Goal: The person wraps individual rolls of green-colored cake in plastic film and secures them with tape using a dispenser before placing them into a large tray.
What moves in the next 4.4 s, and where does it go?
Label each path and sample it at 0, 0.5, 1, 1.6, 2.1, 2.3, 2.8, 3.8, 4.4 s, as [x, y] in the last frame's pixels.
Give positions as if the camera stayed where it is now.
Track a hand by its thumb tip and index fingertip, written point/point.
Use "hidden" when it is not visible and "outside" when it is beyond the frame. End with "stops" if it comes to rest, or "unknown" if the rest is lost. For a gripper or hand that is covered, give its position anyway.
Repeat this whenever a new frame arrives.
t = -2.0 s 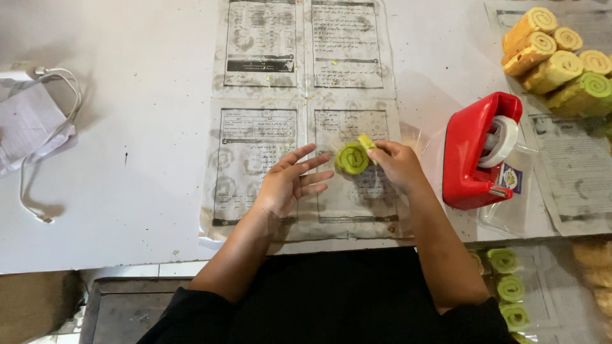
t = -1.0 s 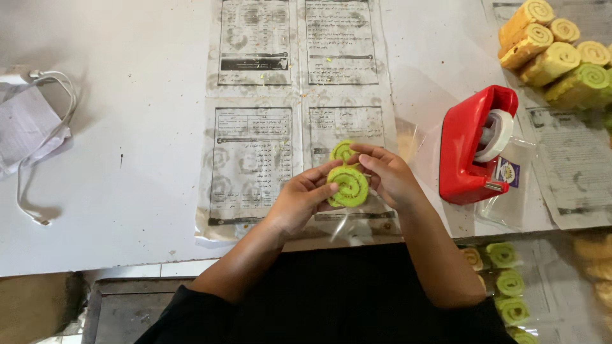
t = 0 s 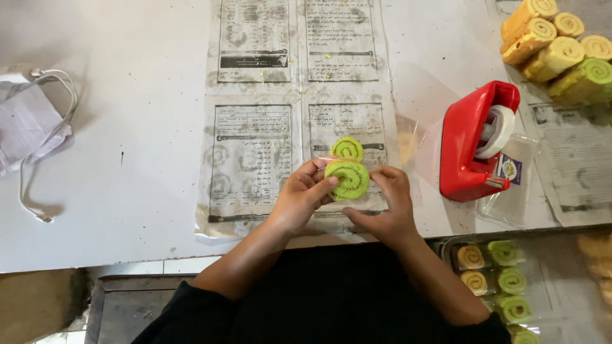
green swirl cake slice: [347, 180] [353, 185] [353, 182] [339, 169] [351, 179] [358, 176] [399, 187] [404, 202] [380, 225]
clear plastic wrapper: [363, 187] [369, 187] [370, 185] [353, 172] [352, 182] [358, 178] [400, 191] [405, 205] [383, 232]
piece of clear tape: hidden hidden hidden hidden hidden hidden [498, 183] [483, 204] [402, 212]
left hand: [335, 180]/[336, 161] [341, 179]/[346, 169] [342, 180]/[345, 168] [328, 169]/[328, 156] [341, 181]/[340, 168] [339, 176]/[340, 155] [388, 182]/[385, 172] [398, 194]/[396, 183] [382, 210]/[388, 205]
right hand: [345, 206]/[371, 176] [342, 200]/[370, 170] [345, 197]/[384, 173] [356, 207]/[354, 200] [363, 178]/[376, 183] [368, 176]/[388, 178] [503, 183]/[507, 186] [478, 205]/[479, 216] [399, 220]/[409, 224]

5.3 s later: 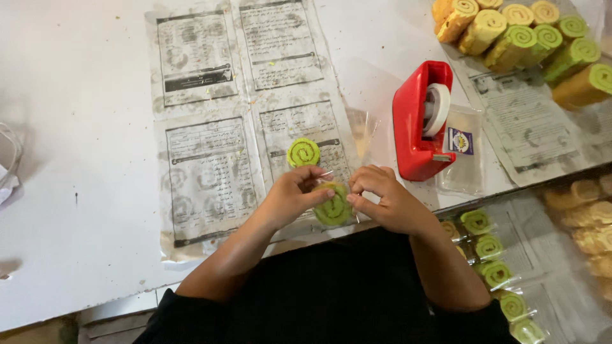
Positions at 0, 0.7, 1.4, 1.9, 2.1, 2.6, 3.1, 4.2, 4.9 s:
green swirl cake slice: [332, 204] [322, 199] [320, 200] [318, 195] [315, 189] [259, 175] [258, 175] [260, 174] [247, 177]
clear plastic wrapper: [334, 204] [325, 199] [321, 195] [319, 195] [315, 187] [261, 176] [263, 175] [264, 171] [248, 173]
clear plastic wrapper: hidden hidden hidden hidden hidden hidden [367, 132] [370, 136] [265, 186]
left hand: [335, 197]/[331, 180] [332, 183]/[332, 179] [332, 186]/[329, 180] [330, 182]/[327, 175] [326, 180]/[318, 167] [264, 180]/[246, 157] [265, 172]/[246, 149] [272, 167]/[266, 152] [242, 172]/[255, 162]
right hand: [346, 200]/[359, 206] [347, 202]/[358, 207] [345, 197]/[358, 197] [330, 200]/[336, 195] [324, 188]/[323, 189] [342, 162]/[349, 156] [362, 148]/[375, 144] [379, 132]/[377, 119] [298, 173]/[304, 142]

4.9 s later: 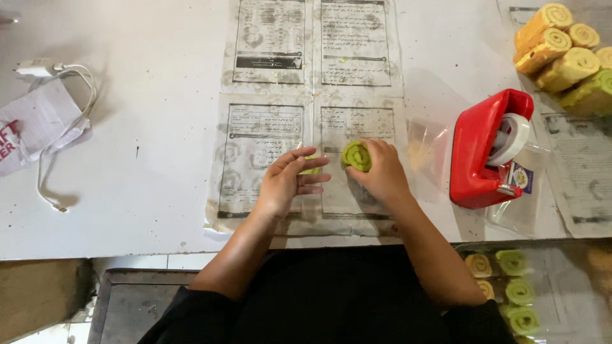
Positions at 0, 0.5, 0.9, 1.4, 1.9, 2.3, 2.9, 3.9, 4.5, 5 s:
green swirl cake slice: [358, 156] [340, 178] [352, 200] [355, 193] [355, 187] [349, 183] [358, 182] [406, 192] [433, 206] [424, 206]
clear plastic wrapper: [320, 177] [335, 190] [350, 215] [360, 198] [369, 189] [365, 185] [375, 181] [408, 193] [437, 208] [430, 208]
left hand: [301, 158]/[314, 151] [322, 162]/[332, 154] [343, 192]/[351, 174] [348, 187]/[351, 168] [351, 191]/[348, 162] [344, 185]/[341, 157] [356, 188]/[355, 159] [392, 192]/[385, 192] [426, 205]/[406, 174] [416, 207]/[400, 172]
right hand: [350, 171]/[362, 142] [332, 197]/[351, 159] [366, 159]/[364, 147] [366, 202]/[362, 191] [354, 203]/[377, 178] [373, 213]/[371, 209] [377, 195]/[387, 203] [414, 196]/[437, 176] [445, 207]/[468, 196] [507, 177]/[505, 184]

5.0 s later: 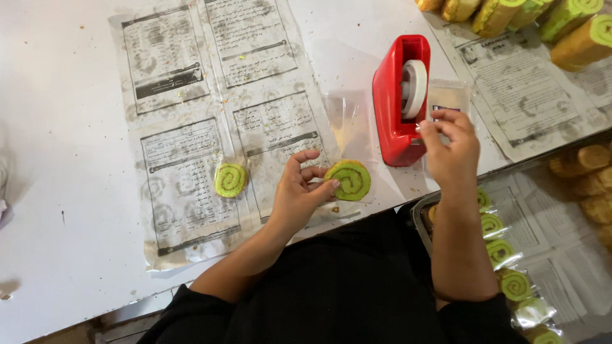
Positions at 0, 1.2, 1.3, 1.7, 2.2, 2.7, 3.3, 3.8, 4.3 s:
green swirl cake slice: [347, 181] [326, 197] [324, 198] [320, 203] [319, 208] [319, 212] [312, 207] [286, 215] [220, 187]
clear plastic wrapper: [349, 183] [331, 197] [327, 199] [323, 205] [322, 210] [323, 219] [314, 211] [289, 216] [222, 185]
piece of clear tape: [419, 126] [427, 158] [427, 157] [428, 158] [394, 187] [332, 208] [318, 207] hidden hidden
left hand: [336, 186]/[316, 155] [314, 195]/[307, 163] [308, 193]/[307, 167] [311, 197]/[315, 180] [314, 200]/[319, 184] [318, 204]/[322, 189] [313, 203]/[313, 186] [283, 210]/[288, 192] [220, 183]/[198, 159]
right hand: [420, 125]/[422, 132] [431, 161]/[431, 168] [430, 161]/[430, 168] [427, 162]/[427, 172] [394, 194]/[397, 199] [330, 213]/[345, 211] [315, 200]/[343, 202] [320, 176]/[325, 176] [231, 192]/[244, 178]

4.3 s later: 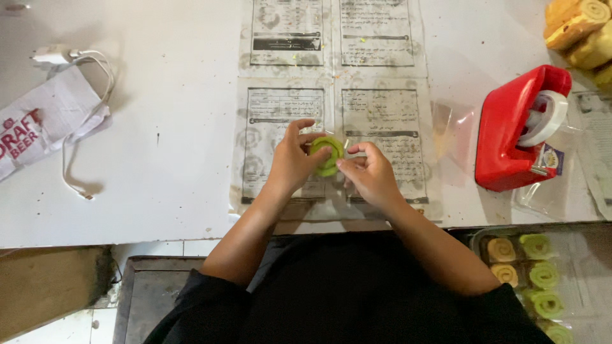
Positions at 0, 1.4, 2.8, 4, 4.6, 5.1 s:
green swirl cake slice: [326, 156] [353, 143] hidden hidden hidden [357, 147]
clear plastic wrapper: [329, 154] [353, 147] hidden hidden hidden [356, 148]
tall green cake roll with brown crust: outside outside outside [458, 110] [411, 117] [411, 117]
left hand: [329, 152]/[311, 123] [340, 151]/[330, 135] outside [431, 134]/[435, 109] [394, 115]/[387, 99] [611, 120]/[601, 106]
right hand: [339, 163]/[350, 154] [362, 161]/[364, 142] outside [445, 156]/[472, 112] [437, 155]/[447, 118] outside

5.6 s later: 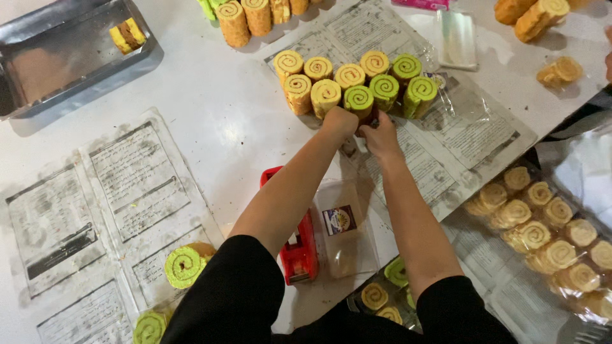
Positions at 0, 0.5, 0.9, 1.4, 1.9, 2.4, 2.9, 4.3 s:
tall green cake roll with brown crust: [359, 102] [362, 107] [359, 107] [363, 117] [364, 119] [337, 122] [112, 275] [133, 279]
left hand: [350, 120]/[349, 118] [349, 122]/[349, 122] [342, 113]/[344, 117] [349, 117]/[346, 122] [358, 113]/[349, 112] [318, 125]/[315, 141] [86, 292]/[109, 273] [366, 118]/[362, 109]
right hand: [361, 125]/[368, 109] [361, 132]/[368, 119] [361, 129]/[365, 119] [380, 134]/[378, 117] [376, 115]/[376, 114] [353, 121]/[352, 118] [103, 274]/[128, 242] [385, 125]/[395, 115]

